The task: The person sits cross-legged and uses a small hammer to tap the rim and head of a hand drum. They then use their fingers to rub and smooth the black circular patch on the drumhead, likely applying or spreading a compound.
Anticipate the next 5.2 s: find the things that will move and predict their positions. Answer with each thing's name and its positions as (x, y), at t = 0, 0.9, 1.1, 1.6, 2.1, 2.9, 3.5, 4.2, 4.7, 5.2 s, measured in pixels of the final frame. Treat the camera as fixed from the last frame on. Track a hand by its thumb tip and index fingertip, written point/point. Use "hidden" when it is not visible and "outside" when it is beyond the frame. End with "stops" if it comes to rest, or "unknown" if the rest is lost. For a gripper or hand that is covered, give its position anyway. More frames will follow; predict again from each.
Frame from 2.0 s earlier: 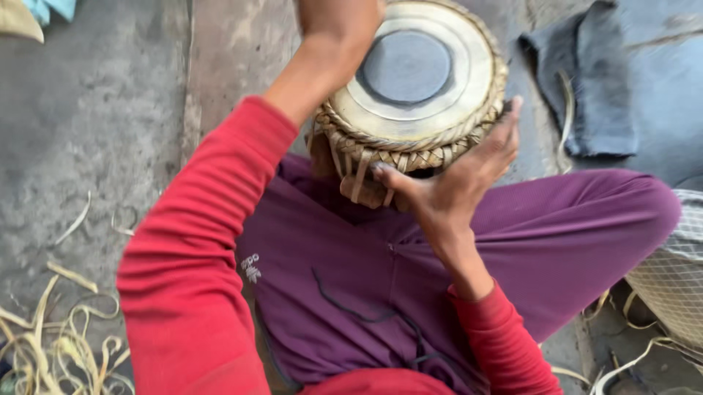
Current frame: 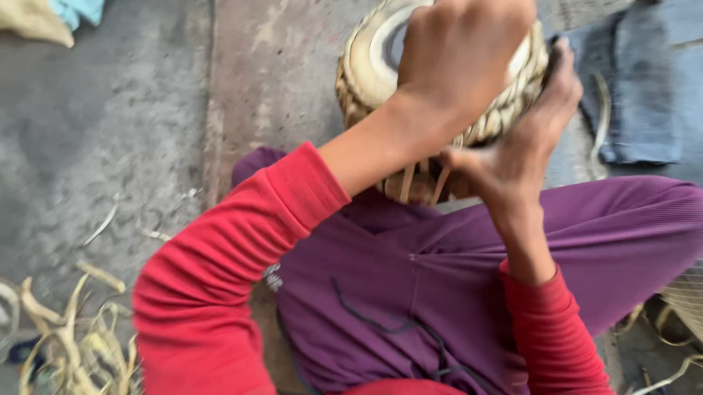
tabla hand drum: (439, 82) (435, 92) (436, 83) (442, 92) (440, 104) (473, 136) outside outside outside outside
smooth black polishing stone: hidden hidden hidden hidden (337, 61) (373, 218) (678, 279) hidden hidden hidden
right hand: (428, 156)/(564, 65) (424, 173)/(560, 75) (424, 168)/(557, 71) (429, 174)/(565, 79) (466, 169)/(567, 91) (601, 198)/(602, 136) outside outside outside outside

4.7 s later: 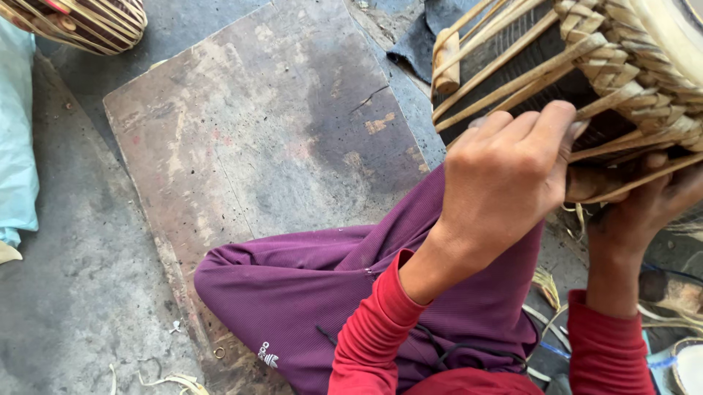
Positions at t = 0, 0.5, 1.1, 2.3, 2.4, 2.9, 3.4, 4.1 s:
tabla hand drum: (582, 77) (579, 74) (530, 79) (356, 172) (356, 172) (353, 177) (352, 177) (352, 170)
smooth black polishing stone: hidden hidden (422, 200) (310, 200) hidden hidden hidden hidden
left hand: (570, 130)/(558, 130) (556, 120)/(537, 131) (456, 164)/(438, 173) (312, 189)/(309, 173) (319, 146)/(318, 125) (350, 59)/(343, 77) (400, 125)/(388, 136) (365, 135)/(355, 146)
right hand: (668, 163)/(676, 119) (654, 156)/(692, 125) (559, 161)/(654, 105) (396, 234)/(417, 197) (397, 234)/(419, 198) (399, 235)/(419, 199) (400, 234)/(422, 197) (398, 228)/(420, 192)

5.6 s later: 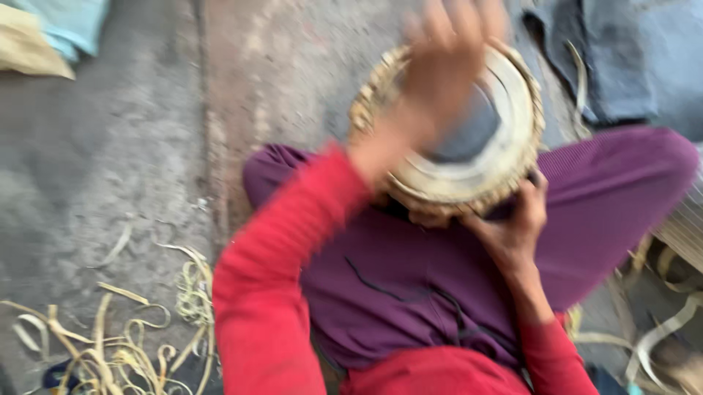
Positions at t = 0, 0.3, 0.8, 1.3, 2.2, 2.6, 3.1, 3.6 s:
smooth black polishing stone: hidden hidden (487, 158) (589, 216) (606, 191) (485, 156) (456, 135) (427, 38)
left hand: (505, 66)/(489, 75) (525, 152)/(503, 156) (375, 29)/(352, 2) (498, 158)/(475, 73) (464, 277)/(493, 206) (424, 76)/(408, 27) (413, 76)/(403, 38) (395, 68)/(404, 44)
right hand: (461, 206)/(507, 178) (495, 197)/(564, 173) (462, 153)/(513, 116) (633, 192)/(628, 197) (613, 191)/(622, 186) (545, 140)/(520, 99) (451, 111)/(444, 94) (405, 90)/(395, 78)

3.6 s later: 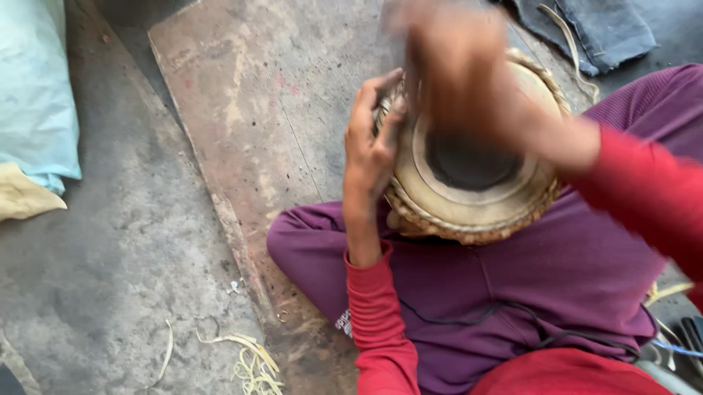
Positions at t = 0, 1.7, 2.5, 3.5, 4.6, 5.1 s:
tabla hand drum: (475, 151) (474, 138) (472, 137) (472, 137) (470, 137) (462, 130)
smooth black polishing stone: (423, 60) (511, 52) (468, 211) (454, 217) (461, 213) (465, 198)
left hand: (399, 100)/(396, 71) (366, 107)/(365, 108) (494, 216)/(476, 194) (494, 210)/(475, 198) (374, 167)/(379, 136) (334, 313)/(303, 305)
right hand: (416, 117)/(402, 109) (542, 39)/(533, 27) (594, 6)/outside (637, 178)/(616, 150) (453, 233)/(445, 194) (451, 217)/(446, 178)

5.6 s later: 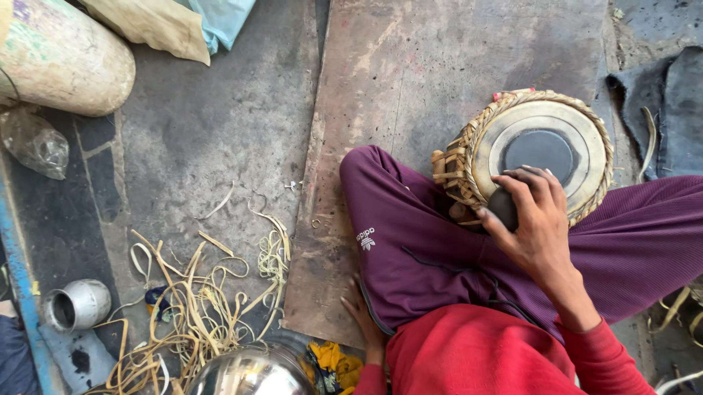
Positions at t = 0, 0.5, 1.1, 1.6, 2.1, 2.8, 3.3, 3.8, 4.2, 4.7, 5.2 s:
tabla hand drum: (529, 162) (531, 162) (532, 165) (534, 166) (529, 169) (529, 167) (533, 166) (540, 150) (528, 158) (528, 160) (535, 163)
smooth black polishing stone: (503, 206) (498, 211) (497, 215) (501, 214) (500, 213) (501, 221) (505, 217) (513, 212) (530, 187) (532, 172) (565, 121)
thin metal blade: hidden hidden hidden hidden (630, 127) outside outside (192, 139) (3, 207) hidden hidden
left hand: (382, 274)/(360, 255) (380, 294)/(366, 278) (417, 149)/(416, 124) (479, 302)/(489, 281) (477, 245)/(455, 210) (521, 247)/(498, 207) (528, 242)/(505, 203) (537, 225)/(519, 192) (556, 212)/(535, 175) (529, 195)/(519, 156) (472, 157)/(465, 133)
right hand: (483, 211)/(498, 179) (480, 218)/(498, 180) (478, 221)/(499, 182) (477, 230)/(497, 188) (686, 181)/outside (640, 87)/(681, 72) (686, 6)/(649, 27) (347, 178)/(304, 147) (563, 159)/(572, 138) (530, 153)/(542, 134) (533, 93)/(547, 79)

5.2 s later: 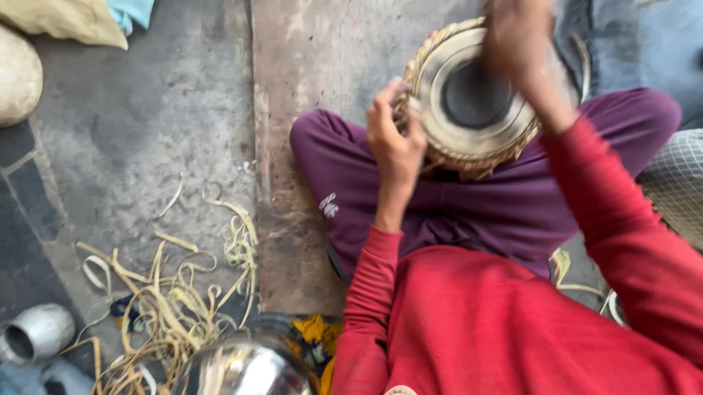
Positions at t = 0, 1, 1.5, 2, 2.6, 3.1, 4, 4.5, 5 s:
smooth black polishing stone: (497, 49) hidden hidden hidden hidden hidden (523, 113) (454, 129) hidden
left hand: (413, 101)/(401, 76) (433, 40)/(441, 25) (435, 44)/(443, 25) (428, 46)/(436, 33) (427, 51)/(433, 34) (434, 62)/(426, 37) (425, 100)/(408, 73) (417, 99)/(406, 72) (415, 99)/(404, 82)
right hand: (462, 24)/(473, 7) (434, 46)/(440, 37) (427, 68)/(433, 62) (425, 68)/(433, 65) (481, 40)/(490, 46) unknown

